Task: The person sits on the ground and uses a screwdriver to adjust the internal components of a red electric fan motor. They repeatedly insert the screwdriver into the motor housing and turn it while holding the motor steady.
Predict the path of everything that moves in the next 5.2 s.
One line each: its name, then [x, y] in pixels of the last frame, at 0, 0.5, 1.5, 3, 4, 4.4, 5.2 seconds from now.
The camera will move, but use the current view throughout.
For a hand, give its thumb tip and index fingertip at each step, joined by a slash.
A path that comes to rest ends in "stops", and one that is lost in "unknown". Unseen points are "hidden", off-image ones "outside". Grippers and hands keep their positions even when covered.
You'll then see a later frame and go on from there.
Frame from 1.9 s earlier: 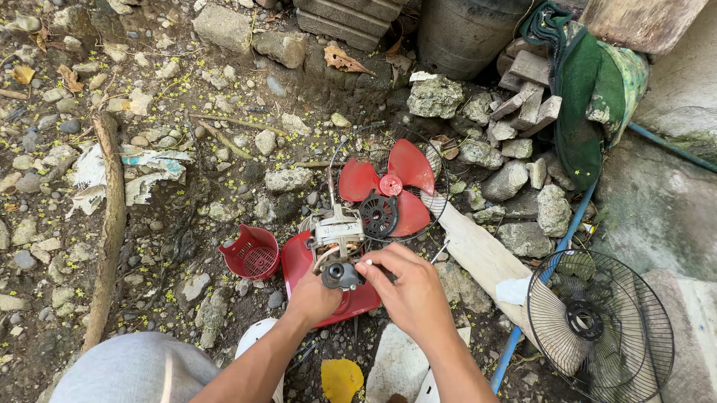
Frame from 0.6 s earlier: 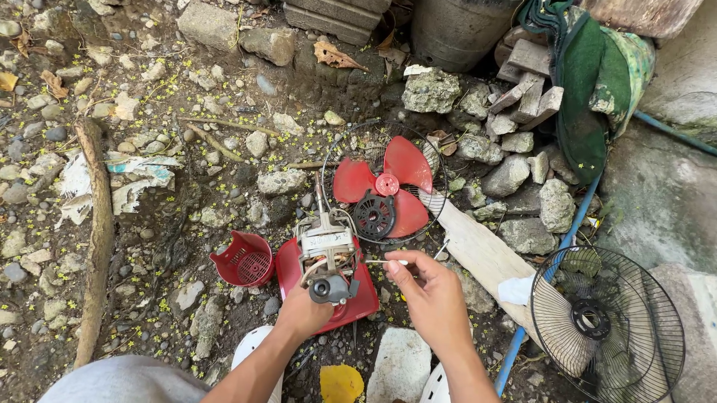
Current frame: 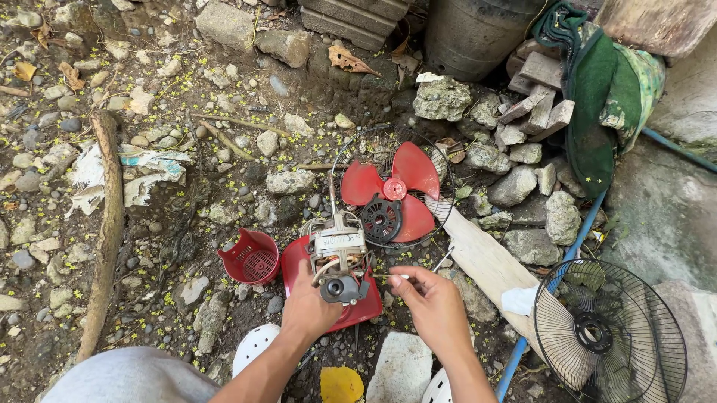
thin cotton swab stick: [389, 276] [362, 303] [389, 280] [387, 281] [390, 270] [393, 270] [362, 286]
left hand: [333, 294]/[324, 275] [340, 295]/[341, 281] [344, 295]/[334, 263] [342, 297]/[334, 267] [338, 296]/[334, 265] [338, 296]/[339, 278] [341, 294]/[335, 267]
right hand: [395, 282]/[392, 275] [364, 309]/[364, 309] [407, 267]/[398, 282] [403, 270]/[401, 289] [400, 264]/[397, 262] [404, 265]/[405, 248] [376, 295]/[367, 276]

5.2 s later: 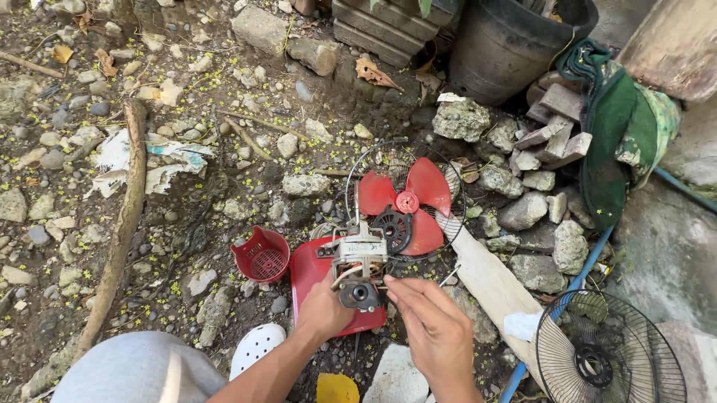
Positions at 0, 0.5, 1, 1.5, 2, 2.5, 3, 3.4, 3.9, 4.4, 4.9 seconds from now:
thin cotton swab stick: [384, 288] [389, 284] [401, 283] [391, 291] [407, 283] [394, 289] [410, 279] [397, 283] [409, 281] [411, 284] [416, 283]
right hand: [397, 298]/[390, 278] [399, 290]/[400, 276] [411, 282]/[414, 267] [402, 285]/[404, 272] [420, 282]/[424, 271] [408, 287]/[411, 279] [434, 272]/[431, 269] [417, 280]/[413, 278] [430, 279]/[427, 277] [433, 279]/[430, 278] [437, 276]/[437, 275]

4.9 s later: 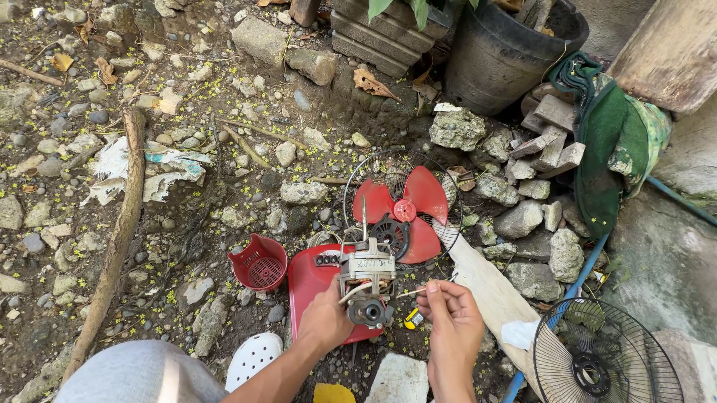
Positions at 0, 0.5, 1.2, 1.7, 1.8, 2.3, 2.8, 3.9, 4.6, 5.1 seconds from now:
exposed metal fan motor: [367, 274] [369, 276] [356, 266] stops
thin cotton swab stick: [412, 292] [415, 293] [380, 312] [401, 293] [408, 289] [403, 291] [379, 293] [379, 290] [393, 292] [380, 293]
left hand: [357, 308]/[344, 281] [356, 310]/[339, 272] [347, 311]/[348, 273] [349, 297]/[352, 276] [349, 299]/[352, 275] [347, 295]/[352, 277] [354, 300]/[351, 275] stops
right hand: [433, 286]/[433, 284] [435, 287]/[434, 280] [381, 312]/[379, 309] [420, 289]/[416, 291] [428, 286]/[424, 286] [426, 296]/[424, 286] [393, 313]/[388, 294] [389, 305]/[388, 290] [407, 293]/[409, 283] [386, 308]/[388, 297]

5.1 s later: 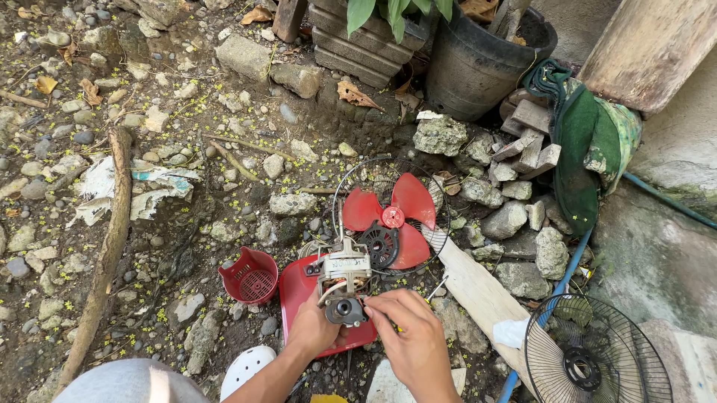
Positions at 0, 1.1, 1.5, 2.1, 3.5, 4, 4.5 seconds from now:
exposed metal fan motor: [346, 275] [342, 273] [341, 272] [338, 271] [338, 270] [327, 268] [290, 268]
thin cotton swab stick: [364, 298] [381, 297] [380, 299] [376, 302] [387, 295] [386, 281] [359, 304]
left hand: [340, 310]/[341, 286] [335, 312]/[339, 295] [337, 310]/[338, 294] [335, 309]/[339, 293] [332, 310]/[337, 293] [325, 310]/[330, 292] [321, 303]/[311, 305]
right hand: [371, 312]/[372, 301] [398, 285]/[396, 283] [396, 288]/[397, 287] [394, 295]/[396, 294] [402, 295]/[407, 291] [403, 294]/[401, 292] [373, 310]/[364, 308]

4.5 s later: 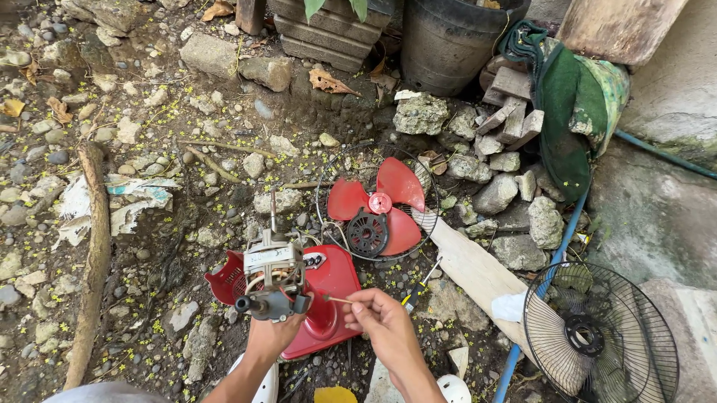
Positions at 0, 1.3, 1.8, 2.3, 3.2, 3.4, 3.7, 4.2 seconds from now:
exposed metal fan motor: [272, 270] [296, 264] [301, 265] [304, 264] [298, 262] [297, 264] [299, 266] [314, 265]
thin cotton swab stick: [341, 300] [332, 294] [340, 295] [336, 303] [332, 320] [328, 310] [338, 316] [343, 298]
left hand: [307, 302]/[298, 305] [310, 305]/[311, 295] [310, 307]/[308, 291] [315, 304]/[315, 290] [310, 306]/[313, 296] [311, 303]/[313, 294] [309, 303]/[311, 297] [312, 307]/[320, 288]
right hand: [356, 305]/[347, 303] [344, 298]/[343, 298] [353, 296]/[352, 301] [345, 306]/[348, 300] [341, 329]/[346, 324] [344, 320]/[345, 317] [353, 320]/[355, 318] [356, 308]/[358, 310]

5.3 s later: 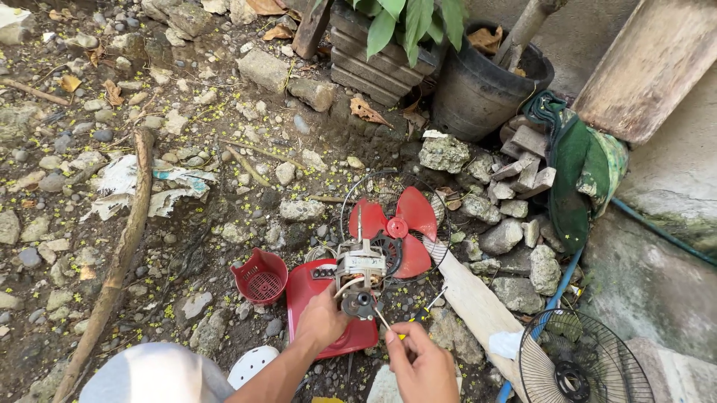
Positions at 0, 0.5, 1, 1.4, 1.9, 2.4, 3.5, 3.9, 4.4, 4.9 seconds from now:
thin cotton swab stick: [382, 319] [378, 317] [374, 327] [375, 334] [383, 324] [378, 333] [373, 329] [365, 334] [393, 339] [375, 333]
right hand: [389, 335]/[392, 335] [384, 331]/[384, 335] [379, 344]/[380, 346] [385, 351]/[385, 355] [391, 342]/[390, 347] [384, 352]/[383, 351] [381, 344]/[379, 342] [370, 350]/[368, 347] [399, 352]/[398, 352] [388, 351]/[392, 347]

